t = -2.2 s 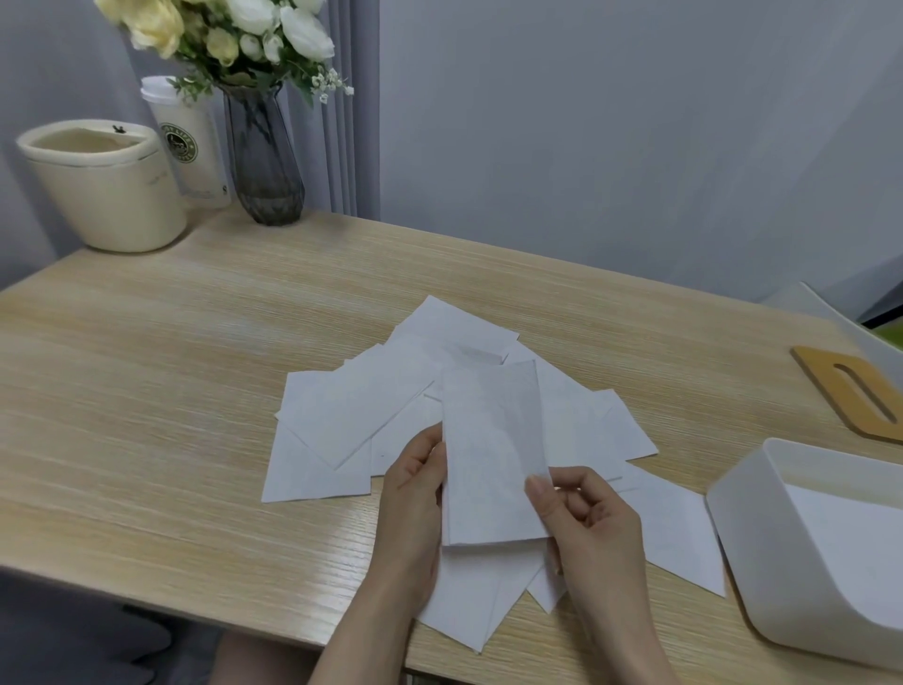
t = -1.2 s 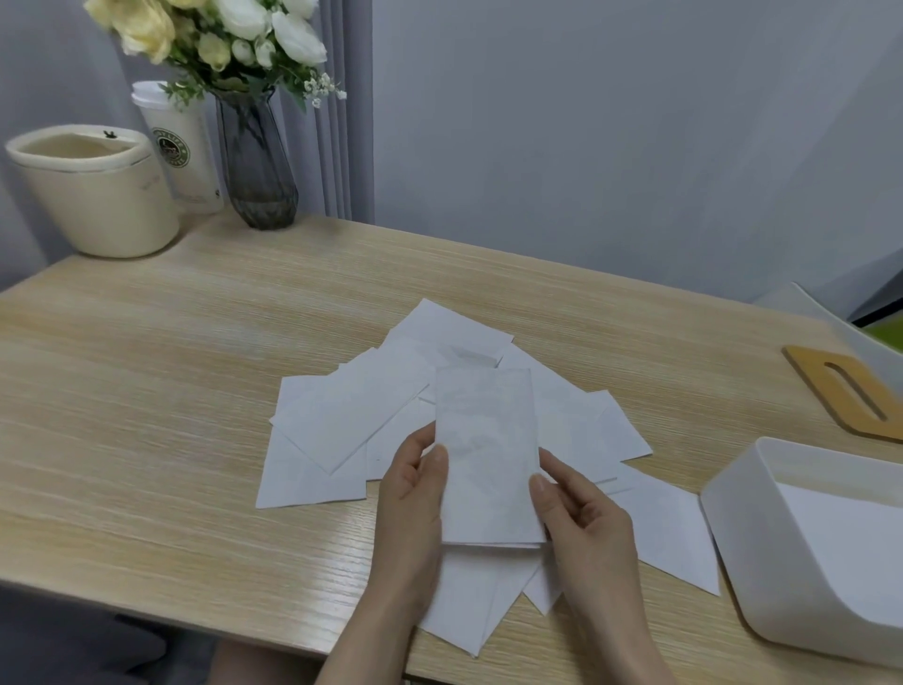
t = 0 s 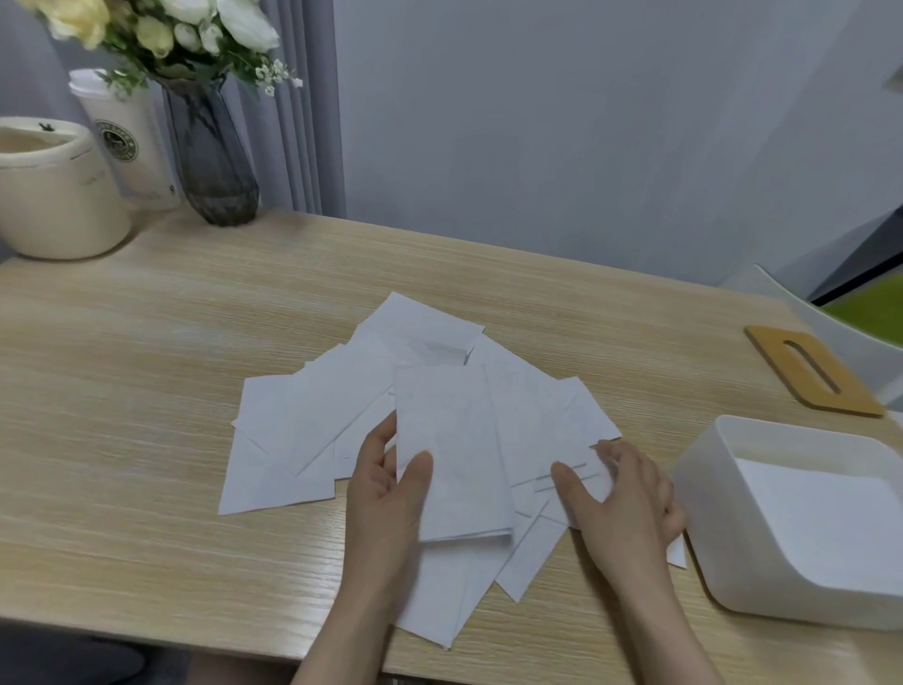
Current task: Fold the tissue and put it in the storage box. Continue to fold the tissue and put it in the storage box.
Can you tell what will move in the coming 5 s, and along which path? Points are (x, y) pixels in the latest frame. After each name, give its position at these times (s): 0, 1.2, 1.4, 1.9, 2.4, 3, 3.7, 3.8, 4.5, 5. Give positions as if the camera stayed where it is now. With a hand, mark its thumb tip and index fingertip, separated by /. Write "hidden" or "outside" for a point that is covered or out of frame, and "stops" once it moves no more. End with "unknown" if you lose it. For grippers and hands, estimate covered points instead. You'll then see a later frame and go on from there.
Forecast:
stack of white tissues: (451, 452) (452, 453) (450, 453) (450, 453) (461, 462) (465, 460) (466, 454) (469, 459) (467, 459) (525, 462)
white tissue: (543, 435) (546, 419) (573, 428) (559, 443) (465, 462) (468, 459) (466, 454) (469, 460) (467, 460) (526, 463)
left hand: (427, 454)/(415, 412) (428, 454)/(416, 412) (426, 452)/(414, 412) (425, 450)/(422, 411) (405, 432)/(428, 410) (426, 445)/(424, 411) (441, 447)/(421, 393) (433, 437)/(400, 383) (408, 444)/(370, 392) (466, 438)/(468, 397)
right hand: (559, 464)/(596, 443) (603, 416)/(589, 411) (648, 391)/(630, 384) (604, 363)/(609, 360) (510, 389)/(508, 390) (513, 402)/(524, 370) (496, 470)/(493, 410) (497, 464)/(496, 406) (528, 484)/(544, 405) (584, 475)/(580, 445)

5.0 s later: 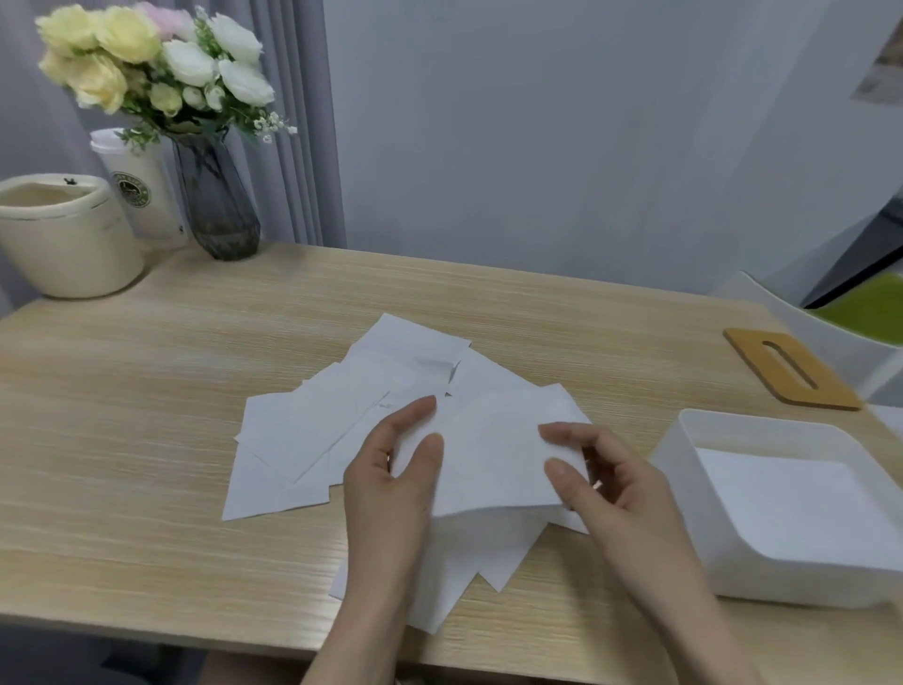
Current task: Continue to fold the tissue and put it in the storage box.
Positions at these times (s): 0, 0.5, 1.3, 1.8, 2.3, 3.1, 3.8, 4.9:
stack of white tissues: (491, 455) (683, 456) (776, 498) (767, 500) (769, 503) (765, 496) stops
white tissue: (491, 455) (705, 461) (813, 504) (802, 506) (806, 509) hidden hidden hidden
left hand: (439, 437)/(439, 399) (675, 442)/(659, 407) (781, 482)/(760, 448) (781, 489)/(759, 459) (796, 500)/(742, 507) (535, 476)/(541, 439) (427, 492)/(432, 459) (413, 362)/(416, 360)
right hand: (546, 465)/(538, 436) (782, 454)/(774, 433) (891, 508)/(864, 496) (872, 513)/(853, 504) (885, 509)/(808, 540) (731, 481)/(702, 465) (488, 491)/(481, 456) (466, 491)/(468, 467)

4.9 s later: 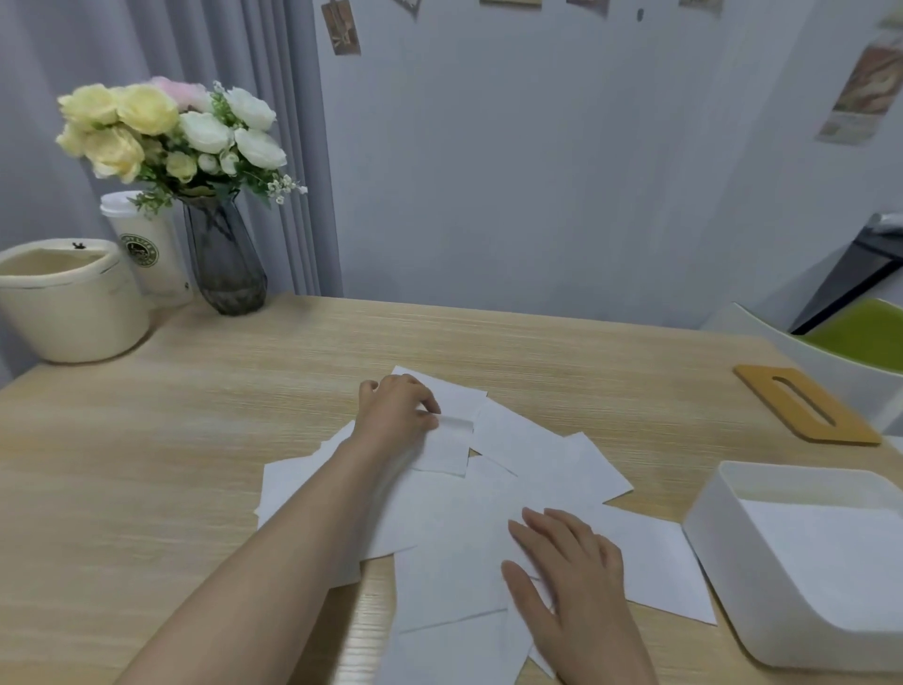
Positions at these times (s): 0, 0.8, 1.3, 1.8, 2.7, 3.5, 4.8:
white tissue: (440, 400) (522, 443) (525, 495) (502, 515) (385, 535) (311, 534) (471, 516)
white tissue: hidden hidden hidden (416, 499) (416, 499) (377, 510) (562, 542)
left hand: (435, 416)/(438, 414) (506, 408)/(506, 415) (486, 453)/(487, 458) (458, 500)/(465, 487) (348, 523)/(367, 511) (276, 536)/(285, 514) (447, 506)/(467, 499)
right hand: (507, 561)/(505, 531) (506, 566)/(504, 537) (524, 529)/(512, 510) (519, 514)/(506, 510) (428, 499)/(415, 492) (383, 458)/(398, 443) (589, 491)/(576, 483)

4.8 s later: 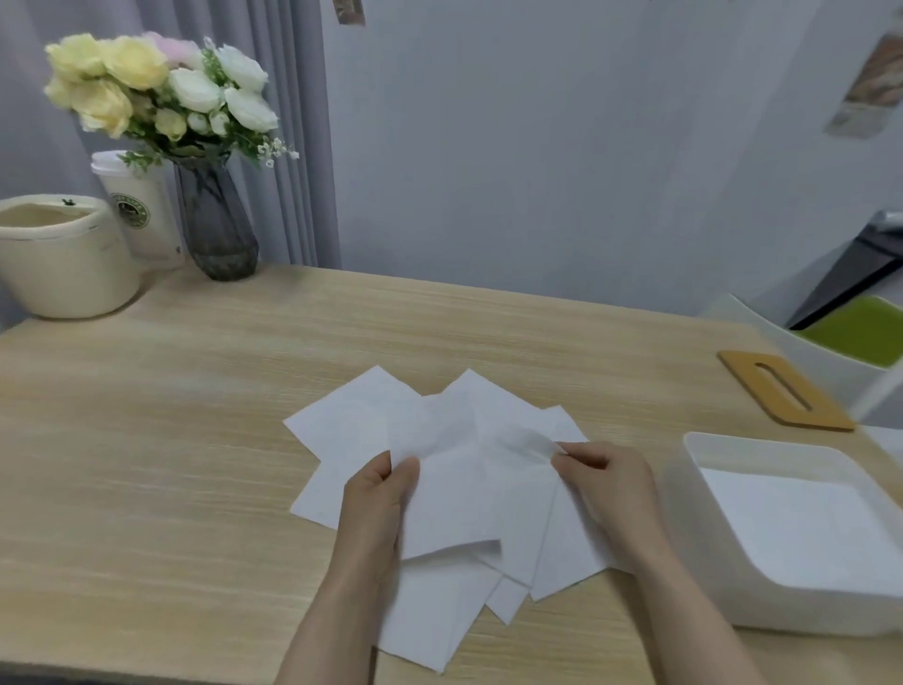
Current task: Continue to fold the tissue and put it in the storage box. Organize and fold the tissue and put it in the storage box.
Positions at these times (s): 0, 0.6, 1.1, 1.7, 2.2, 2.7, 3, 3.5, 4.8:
white tissue: (519, 494) (519, 492) (556, 442) (435, 480) (441, 486) stops
white tissue: (569, 544) (569, 544) (569, 544) (569, 544) (569, 544) (542, 515) (540, 515) (540, 509) (552, 494)
left hand: (417, 465)/(437, 459) (415, 470)/(429, 452) (405, 459)/(432, 460) (399, 449)/(435, 462) (419, 469)/(435, 454) (415, 469)/(432, 454) (415, 467)/(432, 453) (415, 467)/(431, 451) (428, 473)/(423, 444)
right hand: (558, 457)/(545, 449) (529, 491)/(537, 518) (583, 446)/(583, 455) (478, 463)/(475, 476) (494, 473)/(494, 475) (547, 513)/(577, 489) (546, 513)/(575, 487) (564, 515)/(578, 487) (584, 493)/(583, 497)

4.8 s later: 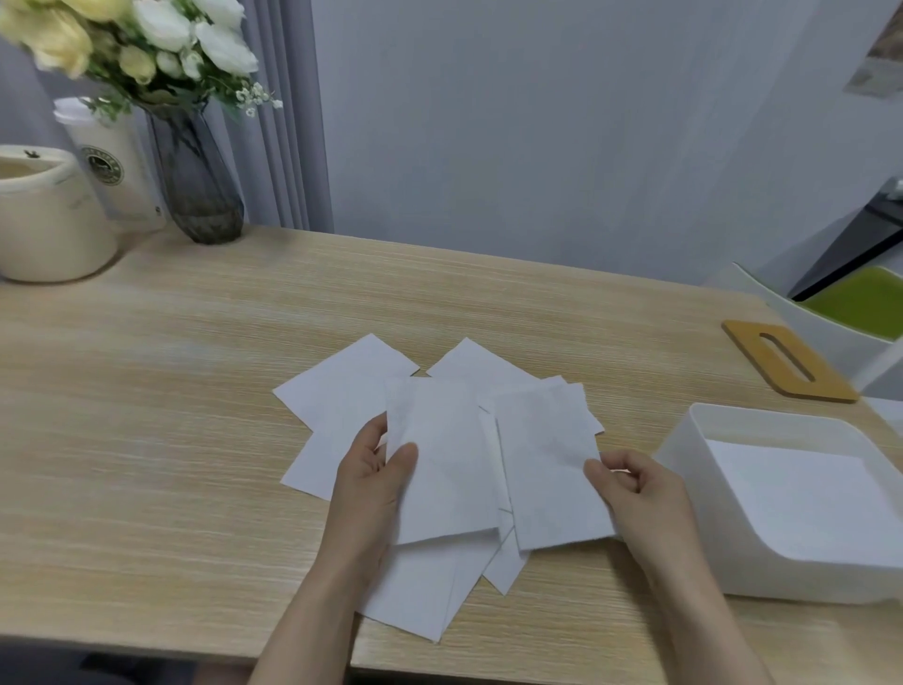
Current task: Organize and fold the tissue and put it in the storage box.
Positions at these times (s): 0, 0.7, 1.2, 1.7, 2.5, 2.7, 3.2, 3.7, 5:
white tissue: (442, 460) (406, 461) (397, 463) (400, 466) hidden hidden hidden hidden hidden
white tissue: (442, 460) (406, 461) (397, 463) (400, 466) hidden hidden hidden hidden hidden
white tissue: (553, 466) (470, 459) (433, 458) (446, 456) (421, 459) (423, 459) (418, 471) (444, 479) (564, 466)
left hand: (425, 444)/(420, 414) (397, 429)/(424, 420) (394, 426)/(423, 418) (397, 428)/(424, 422) (404, 424)/(430, 428) (397, 422)/(430, 423) (407, 434)/(422, 412) (431, 436)/(433, 406) (468, 465)/(463, 421)
right hand: (585, 464)/(584, 468) (514, 456)/(505, 461) (486, 448)/(484, 454) (497, 456)/(501, 466) (476, 455)/(481, 460) (477, 456)/(482, 461) (480, 457)/(495, 408) (479, 466)/(502, 406) (581, 467)/(579, 428)

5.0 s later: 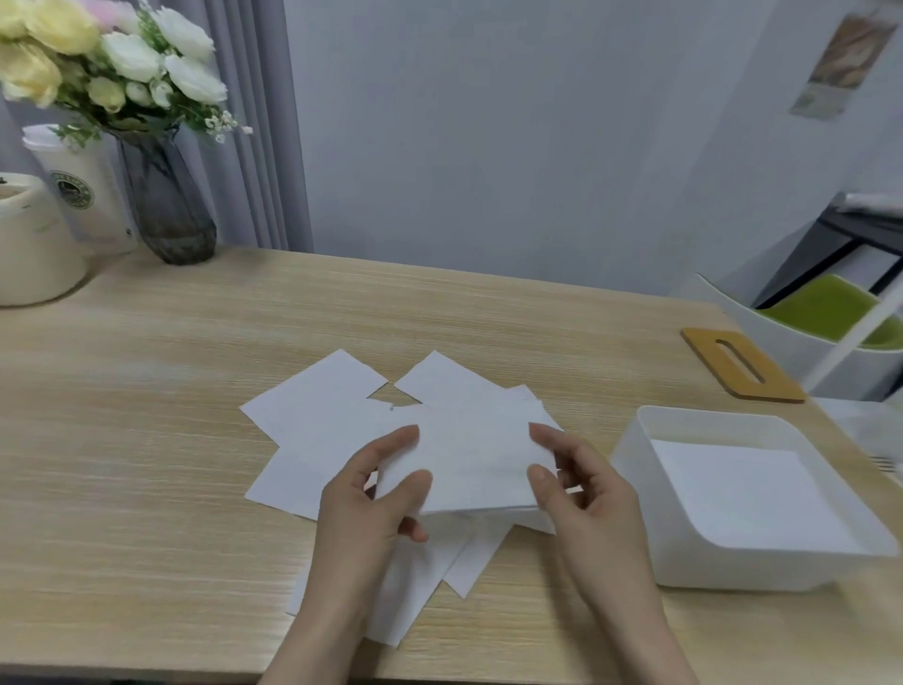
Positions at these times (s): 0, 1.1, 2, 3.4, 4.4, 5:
white tissue: (470, 458) (738, 481) (715, 490) stops
left hand: (424, 472)/(419, 429) (758, 492)/(731, 441) (717, 488)/(705, 457) (694, 479)/(697, 439) (333, 455)/(314, 416) (324, 451)/(315, 421)
right hand: (531, 470)/(527, 432) (845, 473)/(837, 467) (799, 499)/(790, 471) (779, 481)/(761, 441) (429, 499)/(418, 454) (366, 426)/(380, 404)

